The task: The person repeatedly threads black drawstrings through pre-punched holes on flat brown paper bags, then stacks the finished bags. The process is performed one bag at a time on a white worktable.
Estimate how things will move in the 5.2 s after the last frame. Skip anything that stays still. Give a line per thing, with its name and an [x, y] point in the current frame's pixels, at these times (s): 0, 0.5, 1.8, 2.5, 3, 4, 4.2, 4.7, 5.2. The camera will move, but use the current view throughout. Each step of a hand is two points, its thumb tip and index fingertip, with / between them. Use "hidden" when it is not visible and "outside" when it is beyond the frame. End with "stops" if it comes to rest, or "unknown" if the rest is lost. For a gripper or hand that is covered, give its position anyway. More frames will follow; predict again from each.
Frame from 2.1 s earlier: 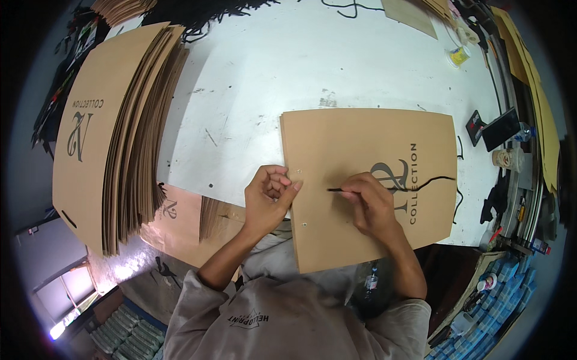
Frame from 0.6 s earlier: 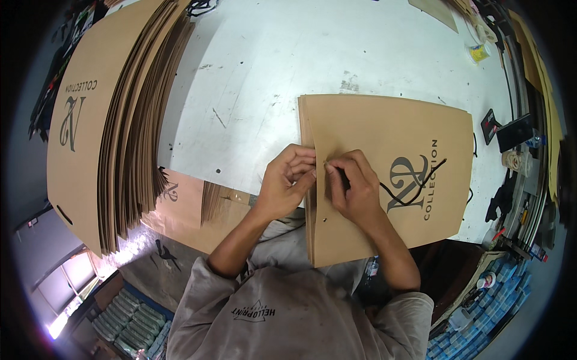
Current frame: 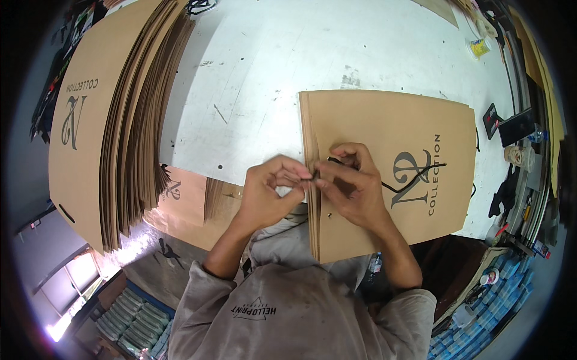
black drawstring: [397, 190] [370, 137] [358, 132] [358, 162] [359, 163] [338, 167] [329, 158] [327, 157] [325, 153]
left hand: [308, 185]/[304, 168] [316, 178]/[308, 144] [304, 196]/[296, 188] [324, 219]/[325, 202] [319, 219]/[312, 209] [326, 200]/[319, 163] [305, 194]/[293, 171] [309, 200]/[316, 195] [285, 210]/[282, 203]
right hand: [326, 179]/[324, 170] [322, 179]/[320, 170] [373, 191]/[382, 183] [346, 219]/[348, 217] [346, 214]/[347, 207] [320, 231]/[323, 227] [323, 193]/[325, 188] [328, 198]/[324, 195] [305, 198]/[306, 190]

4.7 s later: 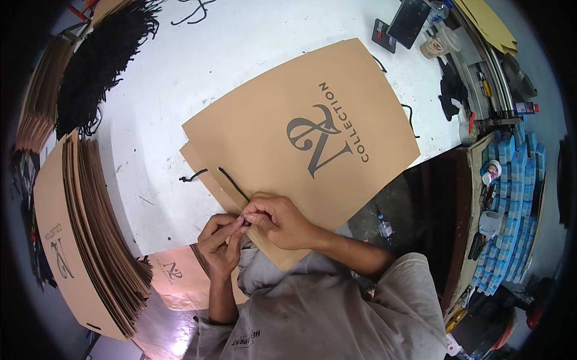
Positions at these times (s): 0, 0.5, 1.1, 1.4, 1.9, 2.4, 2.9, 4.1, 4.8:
brown paper bag with logo: [302, 148] [305, 146] [299, 164] [339, 184] [302, 151] [298, 160] stops
black drawstring: [234, 184] [230, 183] [226, 228] [200, 244] [286, 262] [277, 265] [275, 264] [266, 256] [266, 256]
black drawstring: [410, 115] [410, 115] [410, 115] [405, 108] [395, 97] [243, 140] [227, 146] [256, 165] [254, 161]
left hand: [243, 226]/[243, 220] [217, 247]/[216, 243] [265, 280]/[275, 264] [212, 317]/[206, 294] [184, 164]/[176, 149] [225, 203]/[216, 196] [239, 207]/[237, 194] [222, 212]/[208, 200] [232, 202]/[230, 196]
right hand: [254, 216]/[249, 216] [241, 226]/[235, 220] [421, 132]/[425, 131] [413, 136]/[417, 135] [440, 120]/[435, 114] [252, 189]/[250, 186] [250, 193]/[245, 188] [234, 206]/[226, 200] [237, 198]/[225, 198]

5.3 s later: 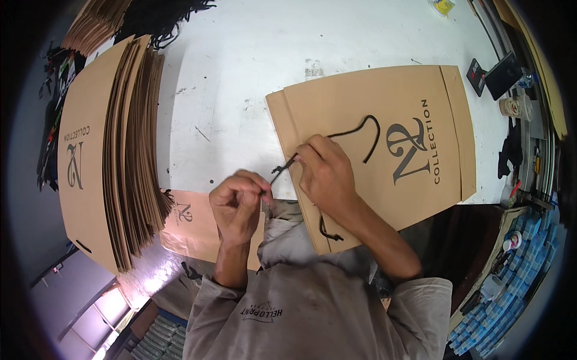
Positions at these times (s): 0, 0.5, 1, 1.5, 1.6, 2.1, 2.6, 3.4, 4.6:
brown paper bag with logo: [377, 153] [382, 153] [379, 150] [384, 148] [384, 146] [386, 145] [385, 147] [384, 149] [386, 137]
black drawstring: [326, 232] [326, 232] [326, 232] [314, 224] [286, 140] stops
black drawstring: [356, 129] [351, 137] [339, 143] [342, 141] [339, 139] [345, 139] [337, 145] [319, 160] [313, 157]
left hand: [254, 191]/[256, 183] [326, 199]/[317, 197] [311, 190]/[310, 182] [302, 203]/[308, 172] [301, 203]/[308, 172] [318, 199]/[319, 174] [304, 223]/[311, 204] [310, 203]/[311, 199] [228, 161]/[219, 152]
right hand: [296, 164]/[299, 153] [361, 169]/[371, 167] [353, 203]/[347, 183] [347, 202]/[347, 193] [343, 198]/[344, 193] [334, 193]/[338, 192] [325, 208]/[320, 201] [319, 201]/[317, 199] [396, 108]/[403, 61]

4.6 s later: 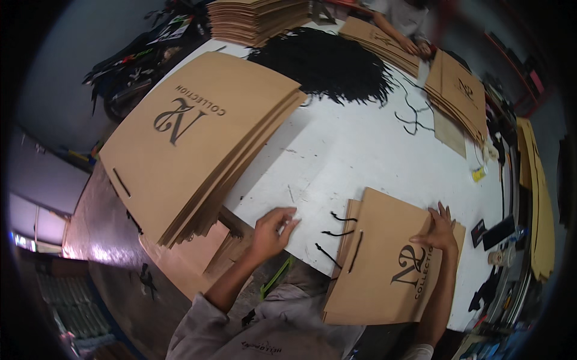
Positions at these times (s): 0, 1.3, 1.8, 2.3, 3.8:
brown paper bag with logo: [397, 261] [196, 149] [191, 150] stops
black drawstring: [356, 251] [117, 187] stops
bunch of black drawstrings: [365, 79] [365, 79] [365, 79] [360, 81] [392, 64]
right hand: [415, 242]/[434, 211] [243, 163]/[223, 140] [340, 84]/[373, 77] [338, 89]/[354, 74] [411, 58]/[419, 50]

